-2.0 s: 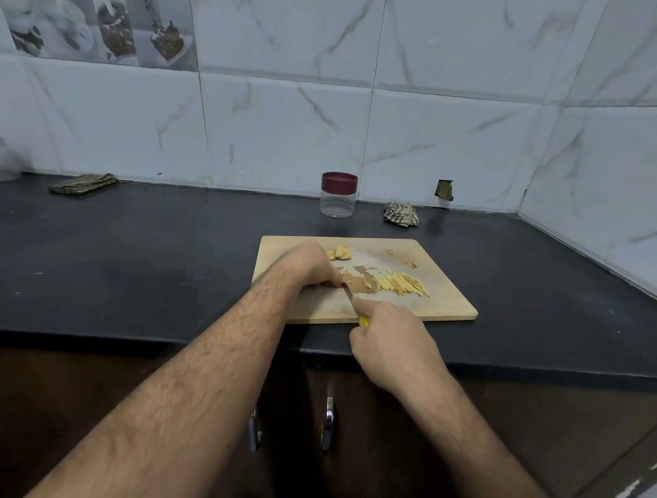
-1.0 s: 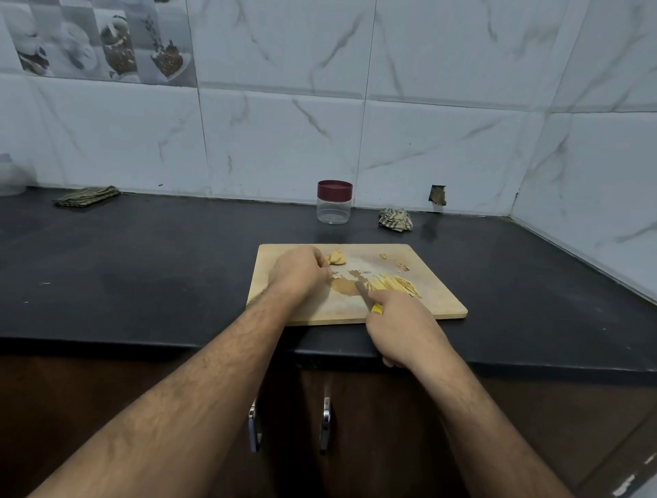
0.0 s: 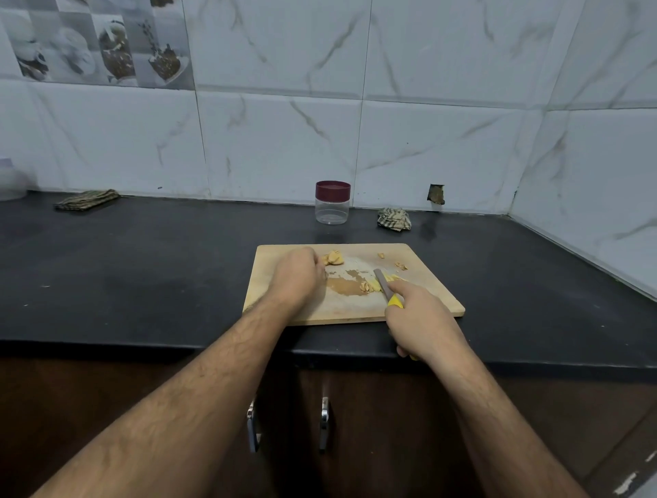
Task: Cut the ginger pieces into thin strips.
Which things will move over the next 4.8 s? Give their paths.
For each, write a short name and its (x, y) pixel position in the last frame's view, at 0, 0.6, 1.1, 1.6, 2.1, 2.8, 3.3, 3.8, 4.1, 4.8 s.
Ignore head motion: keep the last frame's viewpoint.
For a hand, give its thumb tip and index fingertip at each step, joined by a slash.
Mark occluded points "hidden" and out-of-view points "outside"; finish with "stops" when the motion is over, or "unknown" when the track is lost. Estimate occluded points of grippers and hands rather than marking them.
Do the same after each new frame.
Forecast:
small knife with yellow handle: (390, 294) (438, 274) (448, 273) (422, 272) (383, 275) (368, 286) (364, 299) (355, 298) (356, 299) (359, 310)
small ginger slice: hidden hidden hidden hidden (329, 258) (330, 276) (335, 287) stops
left hand: (316, 260)/(317, 273) (336, 253)/(338, 255) (387, 250)/(392, 247) (346, 232)/(348, 233) (335, 255)/(331, 248) (328, 273)/(330, 275) (331, 279)/(325, 286) (336, 289)/(335, 286) stops
right hand: (400, 312)/(382, 280) (444, 291)/(428, 266) (456, 287)/(445, 259) (430, 285)/(414, 264) (391, 287)/(373, 262) (374, 298)/(355, 273) (370, 312)/(352, 279) (362, 308)/(344, 278) (357, 303)/(342, 277) (367, 318)/(352, 288)

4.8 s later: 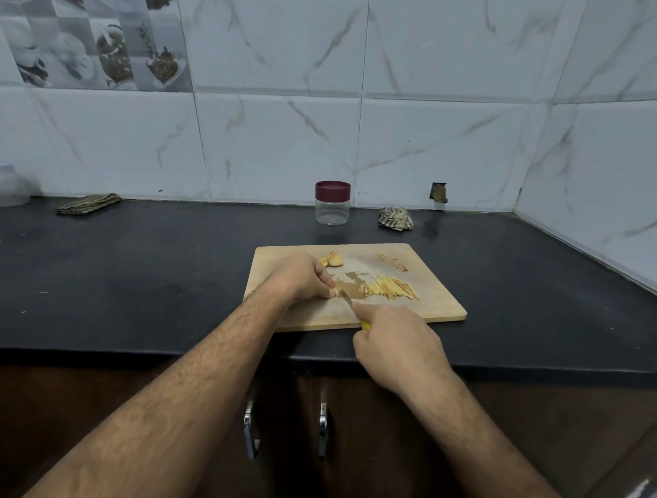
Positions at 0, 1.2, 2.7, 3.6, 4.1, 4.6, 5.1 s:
small knife with yellow handle: (357, 314) (360, 313) (346, 303) (347, 306) (359, 313) (346, 308) (357, 313)
left hand: (335, 294)/(334, 289) (333, 290)/(334, 288) (330, 288)/(328, 289) (327, 292)/(325, 290) (327, 290)/(323, 290) (329, 292)/(316, 290) (326, 289)/(317, 289)
right hand: (364, 323)/(350, 292) (364, 319)/(351, 286) (349, 308)/(336, 282) (353, 309)/(336, 283) (365, 319)/(349, 286) (349, 311)/(335, 285) (362, 319)/(346, 286)

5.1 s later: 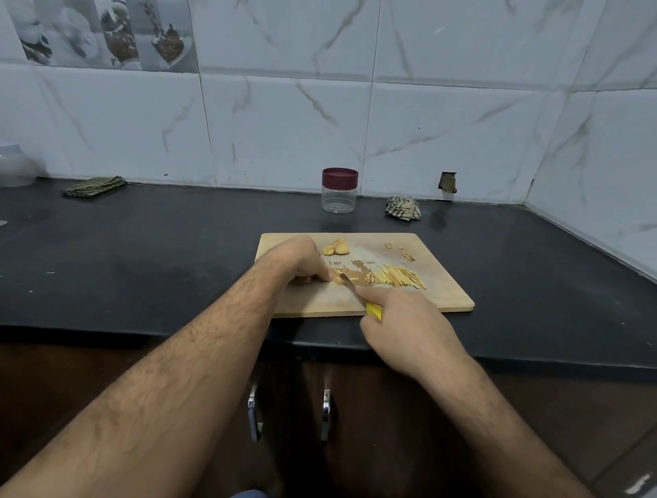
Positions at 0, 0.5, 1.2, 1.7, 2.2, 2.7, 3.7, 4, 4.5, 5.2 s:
small knife with yellow handle: (363, 301) (354, 297) (364, 306) (343, 296) (344, 287) (370, 291) (369, 272) stops
left hand: (331, 277)/(323, 276) (330, 277)/(325, 277) (329, 277)/(324, 276) (310, 257)/(310, 265) (308, 258)/(314, 259) (308, 258)/(314, 262) (336, 241)/(340, 240) (335, 240)/(338, 238) (334, 239)/(339, 238) (340, 261)/(334, 260)
right hand: (369, 307)/(353, 273) (357, 302)/(343, 275) (369, 311)/(355, 284) (349, 303)/(338, 272) (351, 298)/(337, 267) (373, 302)/(362, 274) (370, 281)/(367, 269) (372, 283)/(368, 266) (371, 280)/(370, 262) (369, 281)/(371, 259)

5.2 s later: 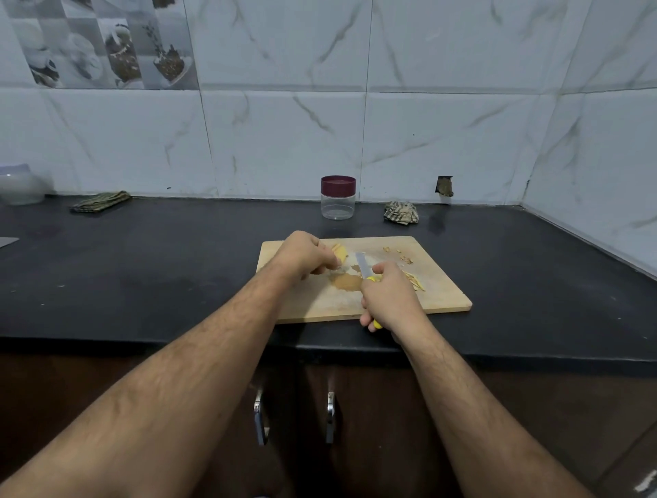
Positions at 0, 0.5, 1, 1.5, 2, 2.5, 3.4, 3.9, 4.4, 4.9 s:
small knife with yellow handle: (368, 275) (369, 298) (372, 300) (363, 296) (356, 294) (348, 285) (348, 290) (353, 300) (348, 289) (346, 290)
round ginger slice: (338, 264) (340, 281) (342, 284) stops
left hand: (339, 266)/(334, 265) (337, 283)/(335, 285) (341, 281)/(334, 282) (333, 286)/(339, 281) (341, 284)/(343, 278) stops
right hand: (368, 285)/(369, 263) (381, 304)/(366, 288) (382, 306)/(368, 289) (372, 313)/(351, 273) (366, 306)/(350, 273) (357, 309)/(346, 292) (359, 312)/(347, 284) (365, 327)/(351, 306) (358, 307)/(348, 279) (354, 311)/(343, 291)

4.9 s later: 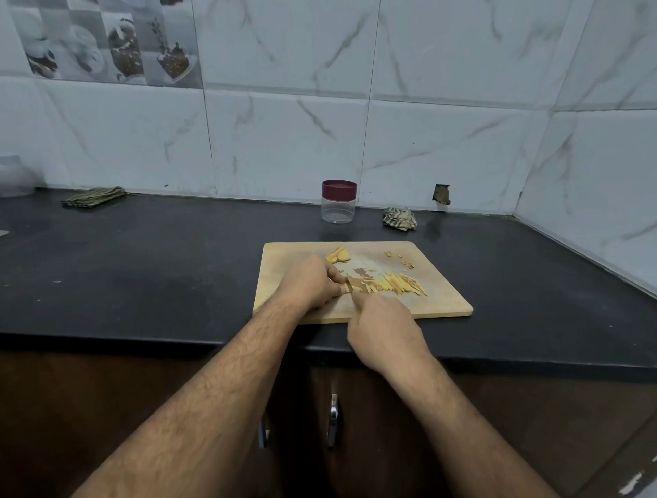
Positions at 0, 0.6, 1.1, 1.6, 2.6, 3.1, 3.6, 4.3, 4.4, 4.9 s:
small knife with yellow handle: (352, 293) (357, 294) (351, 291) (361, 301) (361, 300) (348, 289) (363, 306) (347, 289) (350, 293) (356, 299)
right hand: (361, 313)/(349, 293) (364, 312)/(356, 284) (361, 309)/(350, 285) (369, 318)/(358, 290) (369, 317)/(357, 290) (359, 313)/(345, 283) (374, 323)/(357, 285) (359, 311)/(344, 294) (363, 316)/(347, 296) (369, 315)/(351, 286)

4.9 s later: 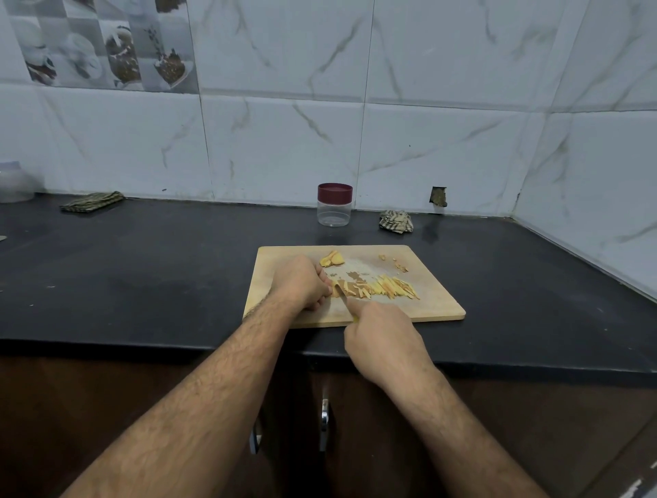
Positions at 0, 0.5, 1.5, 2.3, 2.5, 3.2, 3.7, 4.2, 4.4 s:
small knife with yellow handle: (346, 303) (342, 299) (358, 309) (336, 293) (344, 305) (355, 305) (351, 305) stops

